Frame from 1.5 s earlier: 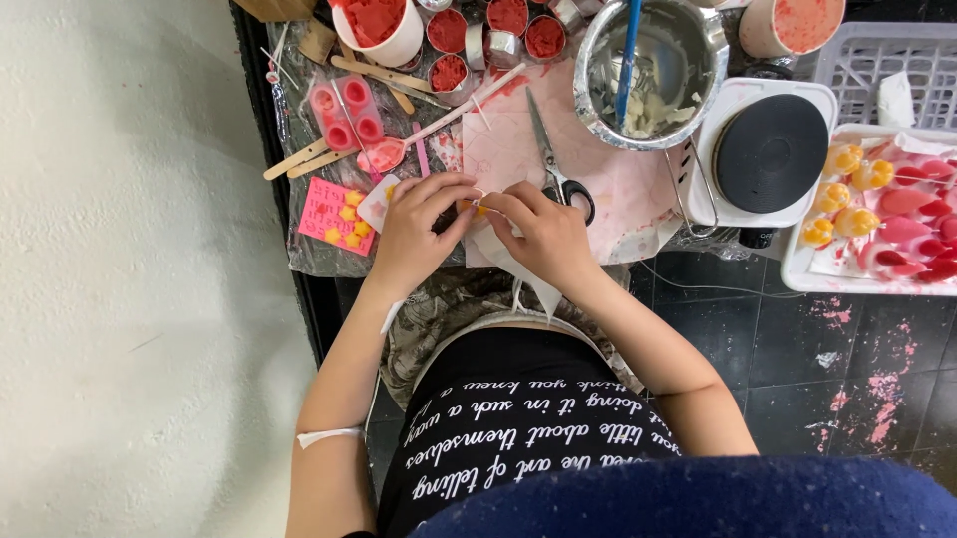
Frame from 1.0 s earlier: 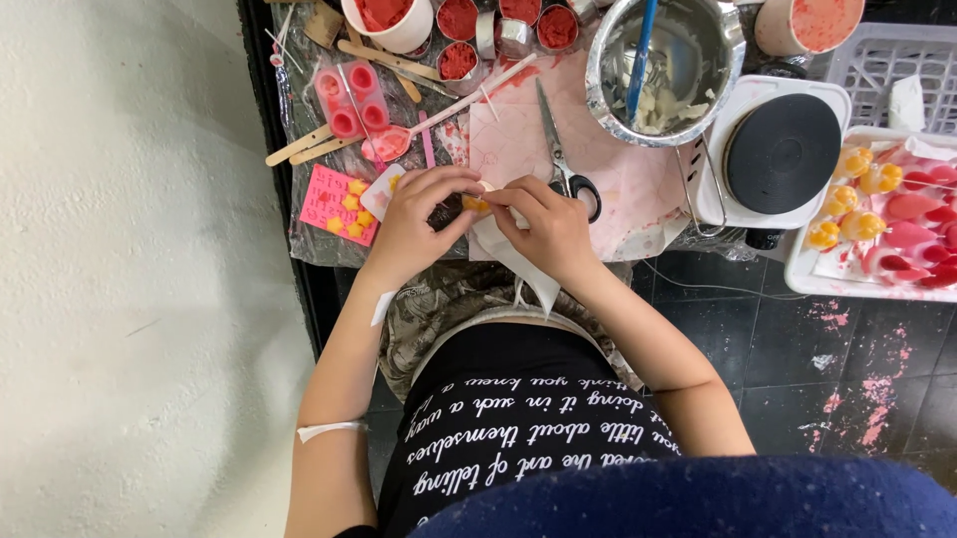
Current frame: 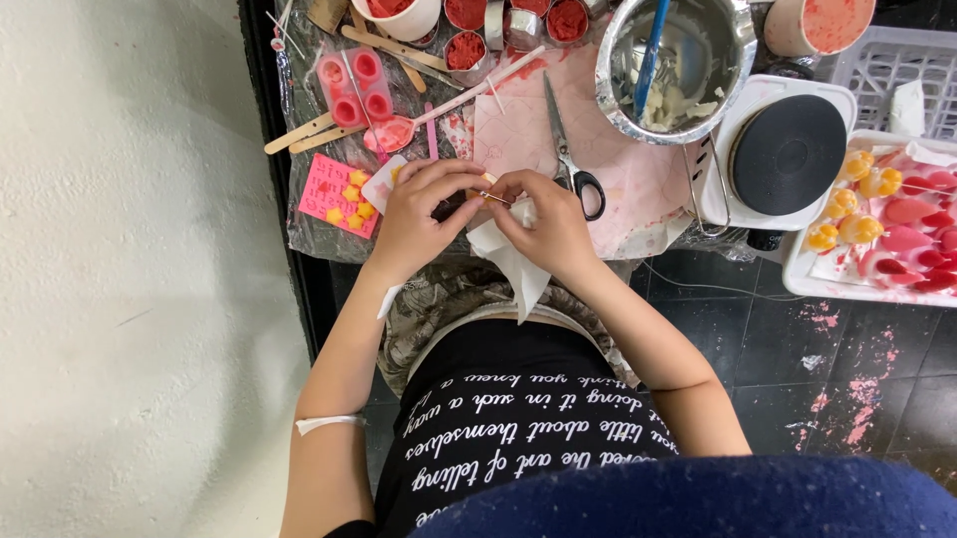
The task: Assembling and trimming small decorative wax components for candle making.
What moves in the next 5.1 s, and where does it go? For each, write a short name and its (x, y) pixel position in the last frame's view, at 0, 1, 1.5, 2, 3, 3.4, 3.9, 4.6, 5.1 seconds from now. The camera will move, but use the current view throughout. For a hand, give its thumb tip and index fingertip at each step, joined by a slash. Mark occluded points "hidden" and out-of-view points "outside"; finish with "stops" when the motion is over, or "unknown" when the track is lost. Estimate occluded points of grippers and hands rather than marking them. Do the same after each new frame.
yellow and white paw-shaped candle: (481, 187) (481, 185) (480, 184) (480, 183) (485, 185) (605, 166) (868, 230) (882, 256) (882, 256)
thin metal pick tool: (495, 197) hidden hidden hidden (593, 203) hidden hidden (926, 337) (905, 302)
white paper tissue: (516, 265) (514, 262) (510, 259) (509, 254) (588, 263) (641, 292) (848, 362) (827, 334) (820, 315)
left hand: (481, 204)/(483, 185) (475, 202)/(480, 187) (477, 202)/(472, 189) (478, 201)/(473, 188) (484, 212)/(473, 143) (580, 198)/(607, 121) (849, 220)/(921, 211) (892, 174)/(907, 170) (856, 152)/(895, 143)
right hand: (494, 206)/(498, 188) (491, 203)/(493, 192) (490, 202)/(492, 188) (492, 199)/(495, 193) (599, 215)/(605, 201) (681, 231)/(677, 228) (956, 388)/(924, 371) (915, 348)/(892, 344) (903, 313)/(882, 311)

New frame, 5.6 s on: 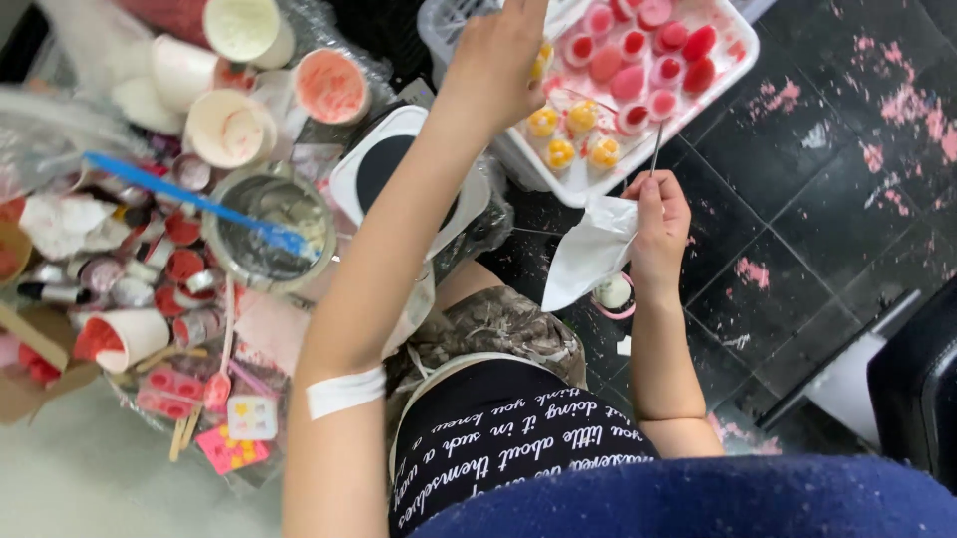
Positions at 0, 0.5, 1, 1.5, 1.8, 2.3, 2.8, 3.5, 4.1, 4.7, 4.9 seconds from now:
yellow and white paw-shaped candle: (538, 63) (243, 435) (273, 435) (281, 425) (276, 431) (276, 432) hidden hidden (271, 426) stops
black-handled scissors: (333, 339) (333, 339) (333, 339) (321, 330) (372, 331) (340, 393) (332, 396) (329, 401) (333, 395) (325, 408) (328, 402)
thin metal pick tool: (656, 151) (451, 271) (259, 384) (266, 378) stops
white paper tissue: (589, 251) (397, 427) (327, 452) (356, 410) (385, 378) (365, 438) (352, 425) (352, 426) (359, 416) (353, 426) (359, 419)
left hand: (528, 82)/outside (265, 451)/(181, 421) (289, 438)/(229, 437) (279, 437)/(269, 434) (272, 441)/(263, 439) (280, 436)/(268, 434) (291, 430)/(276, 431) stops
right hand: (650, 183)/(635, 194) (378, 378)/(375, 374) (268, 410)/(245, 403) (324, 386)/(320, 364) (373, 383)/(364, 353) (353, 444)/(314, 416) (349, 431)/(314, 416) (348, 434)/(316, 416) (355, 418)/(324, 405) (347, 434)/(320, 415) (353, 422)/(325, 406)

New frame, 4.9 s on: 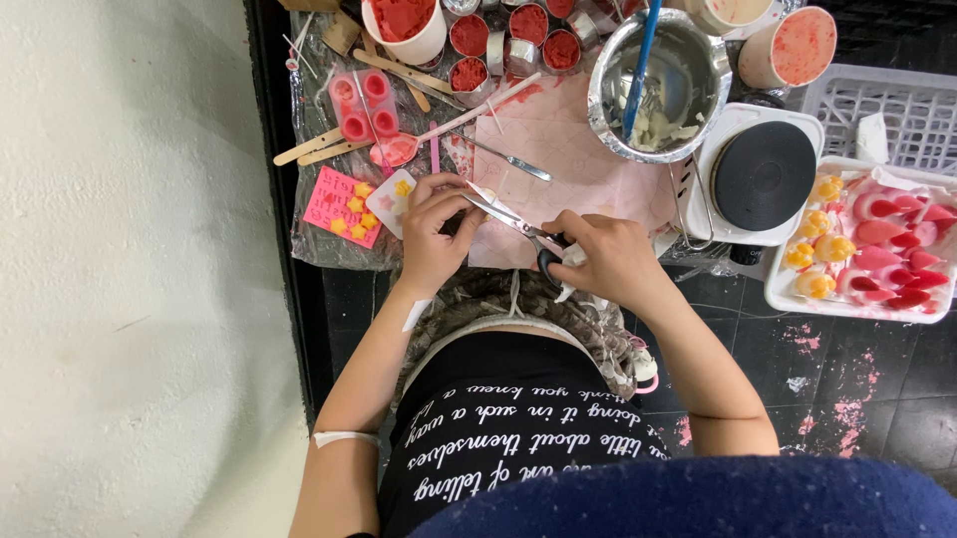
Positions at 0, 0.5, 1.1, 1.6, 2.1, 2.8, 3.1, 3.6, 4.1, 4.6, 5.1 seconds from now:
yellow and white paw-shaped candle: (484, 197) (484, 205) (484, 207) (484, 207) (484, 207) (486, 206) (531, 216) stops
black-handled scissors: (528, 229) (565, 179) (592, 175) stops
thin metal pick tool: (508, 158) (508, 158) (508, 158) (490, 146) (517, 199) (551, 203) (576, 202) (544, 215) (540, 215) (539, 215) (530, 211)
white paper tissue: (570, 266) (587, 265) (595, 256) (612, 266) (602, 268) (586, 270) (599, 278) (563, 277) (557, 266) (555, 272) (557, 276)
left hand: (484, 212)/(481, 202) (483, 208)/(484, 187) (464, 161)/(476, 138) (444, 158)/(439, 150) (487, 201)/(484, 190) (492, 224)/(491, 164) (533, 239)/(537, 180) (535, 224)/(527, 190) (538, 226)/(534, 218) (534, 223)/(508, 204) (533, 220)/(527, 210)
right hand: (554, 263)/(556, 230) (571, 221)/(588, 189) (606, 226)/(612, 179) (619, 214)/(631, 203) (542, 212)/(553, 186) (576, 214)/(577, 203) (602, 220)/(604, 208) (570, 233)/(570, 224) (565, 228)/(567, 215) (550, 228)/(560, 219) (553, 228)/(546, 210)

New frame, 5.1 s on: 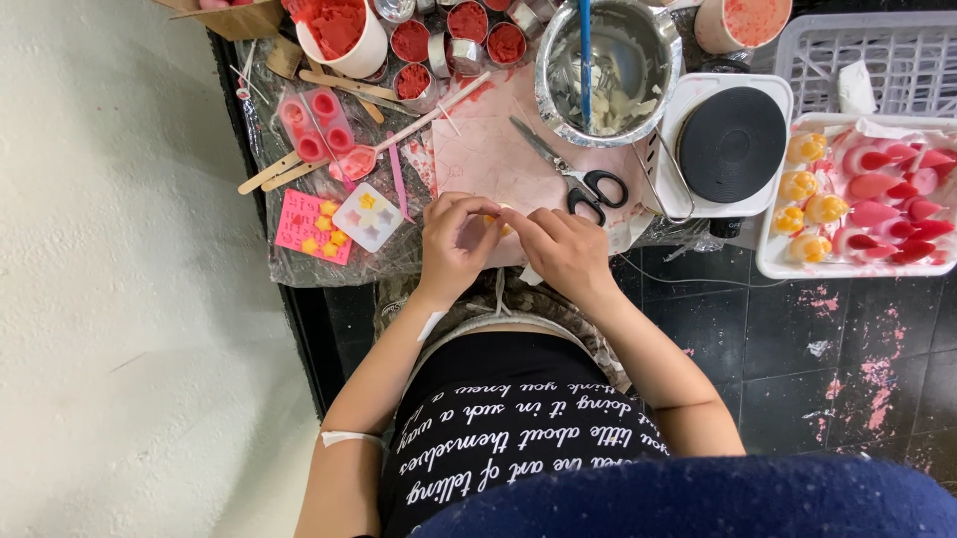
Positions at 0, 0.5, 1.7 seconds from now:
white paper tissue: (531, 275) (528, 267) (552, 290)
left hand: (501, 220)/(494, 211) (499, 223)/(483, 186) (503, 223)/(490, 202)

